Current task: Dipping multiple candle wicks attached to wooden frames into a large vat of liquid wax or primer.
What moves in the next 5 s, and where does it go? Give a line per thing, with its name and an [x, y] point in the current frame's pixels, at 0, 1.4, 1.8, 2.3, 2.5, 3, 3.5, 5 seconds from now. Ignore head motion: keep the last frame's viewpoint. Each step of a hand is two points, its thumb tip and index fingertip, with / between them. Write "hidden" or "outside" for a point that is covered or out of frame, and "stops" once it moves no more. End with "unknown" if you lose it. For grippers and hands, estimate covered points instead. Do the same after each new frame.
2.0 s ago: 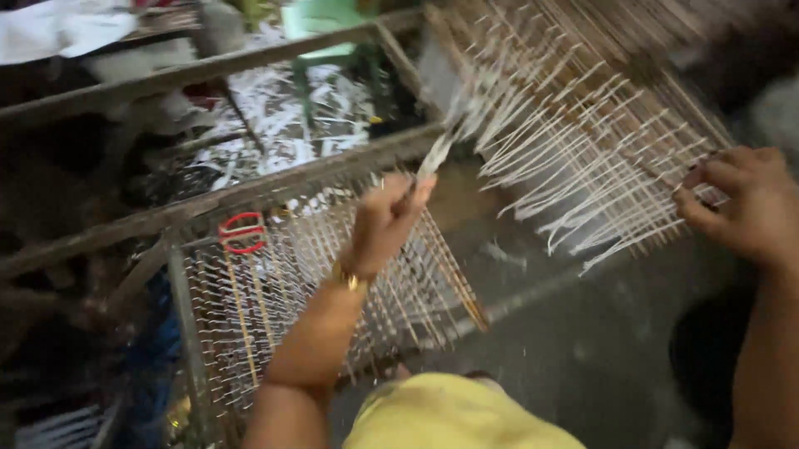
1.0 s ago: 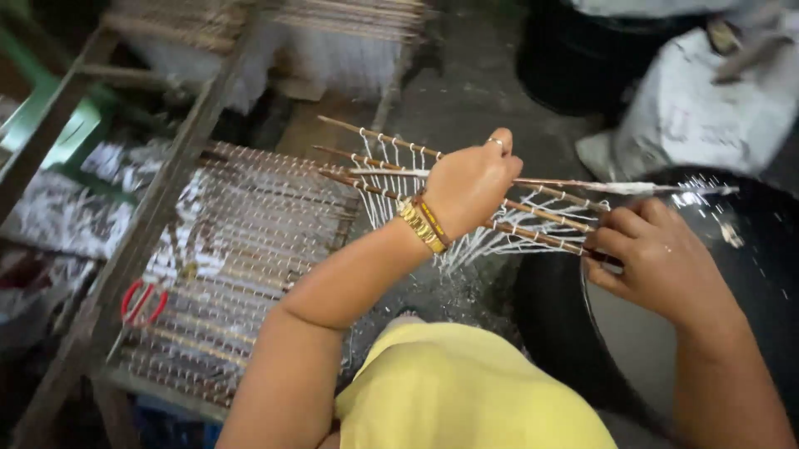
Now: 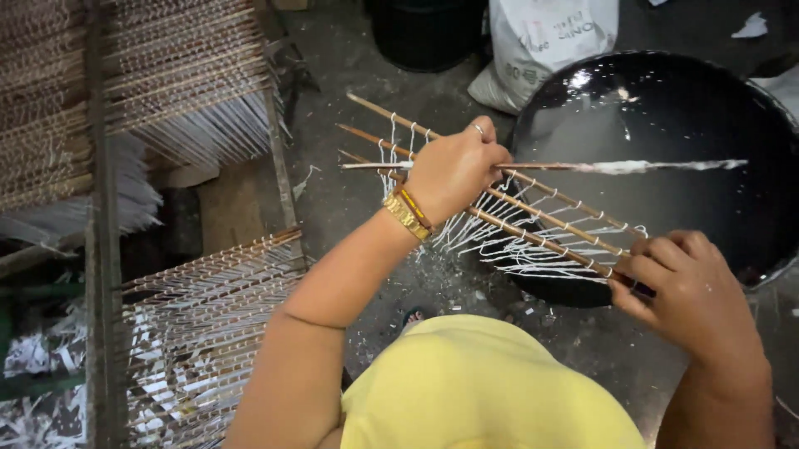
thin wax-coated stick: [543, 166] [718, 264] [718, 296] [765, 290] [763, 273] [758, 256] [692, 154] [636, 140]
bunch of three wooden rods with wicks: [493, 193] [601, 177] [596, 175] [585, 184] [567, 185] [552, 185] [593, 189] hidden
left hand: [499, 170]/[502, 165] [609, 246]/[660, 210] [620, 262]/[671, 229] [746, 270]/[725, 276] [753, 266]/[731, 265] [735, 240]/[716, 246] [653, 141]/[661, 143] [587, 142]/[588, 139]
right hand: [617, 282]/[627, 271] [718, 296]/[726, 303] [701, 300]/[714, 293] [699, 308]/[705, 300] [692, 307]/[701, 308] [680, 313]/[689, 309] [719, 318]/[726, 307] unknown

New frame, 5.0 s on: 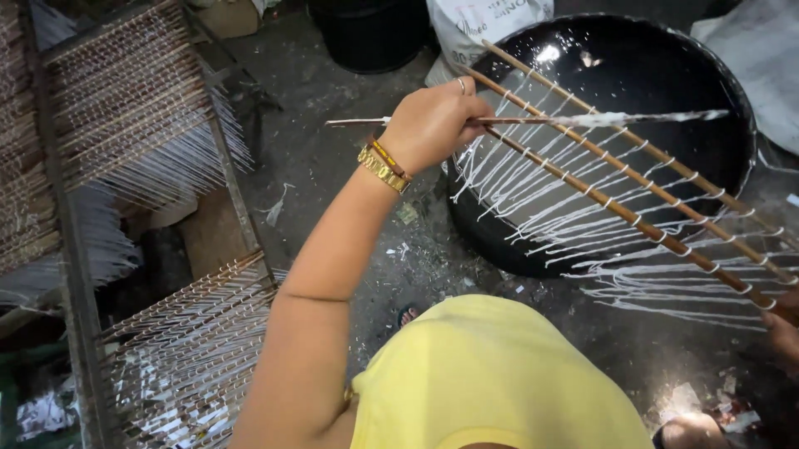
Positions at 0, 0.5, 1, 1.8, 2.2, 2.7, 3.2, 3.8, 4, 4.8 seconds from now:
thin wax-coated stick: [527, 120] [488, 141] [391, 247] [409, 301] [407, 313] [414, 308] [417, 318] [417, 323] [417, 323] [510, 182]
bunch of three wooden rods with wicks: hidden [694, 82] [685, 78] [545, 167] [598, 105] [599, 110] [589, 113] [585, 114] [589, 120] [668, 50]
left hand: [484, 129]/[484, 126] [464, 154]/[469, 130] [382, 275]/[379, 273] [409, 323]/[404, 330] [405, 334]/[403, 342] [409, 328]/[407, 327] [414, 334]/[414, 336] [413, 342]/[412, 342] [414, 341]/[413, 341] [481, 212]/[491, 197]

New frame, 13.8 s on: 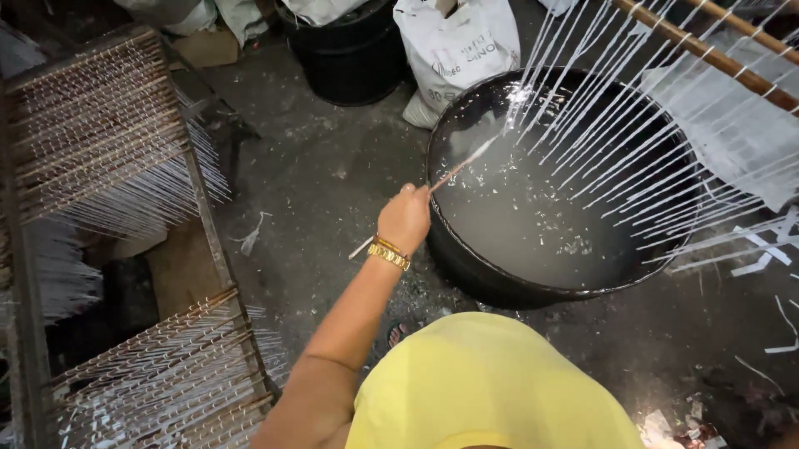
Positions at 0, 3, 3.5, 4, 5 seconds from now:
thin wax-coated stick: [437, 185] [304, 307] [183, 393] [136, 388] [161, 318]
bunch of three wooden rods with wicks: hidden hidden hidden [81, 138] [92, 180]
left hand: [427, 197]/[426, 194] [305, 324]/[302, 327] [203, 434]/[202, 422] [166, 419]/[163, 414] [180, 336]/[181, 334]

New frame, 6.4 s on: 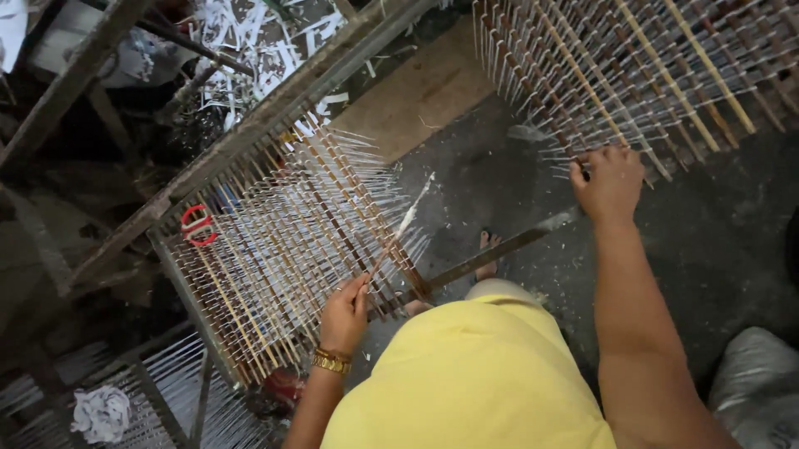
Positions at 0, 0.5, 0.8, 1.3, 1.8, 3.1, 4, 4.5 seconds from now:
thin wax-coated stick: [390, 247] [399, 240] [397, 247] [348, 255] [342, 263] [359, 265] [365, 267] [370, 267]
bunch of three wooden rods with wicks: [549, 75] [549, 102] [549, 102] [549, 102] hidden hidden hidden hidden
left hand: [365, 288]/[369, 274] [368, 285]/[373, 270] [364, 295]/[371, 278] [333, 307]/[338, 291] [333, 315]/[337, 300] [349, 310]/[351, 300] [355, 310]/[354, 298] [358, 311]/[359, 299]
right hand: [573, 164]/[583, 159] [619, 227]/[628, 233] [605, 235]/[610, 223] [572, 210]/[584, 209] outside outside outside outside

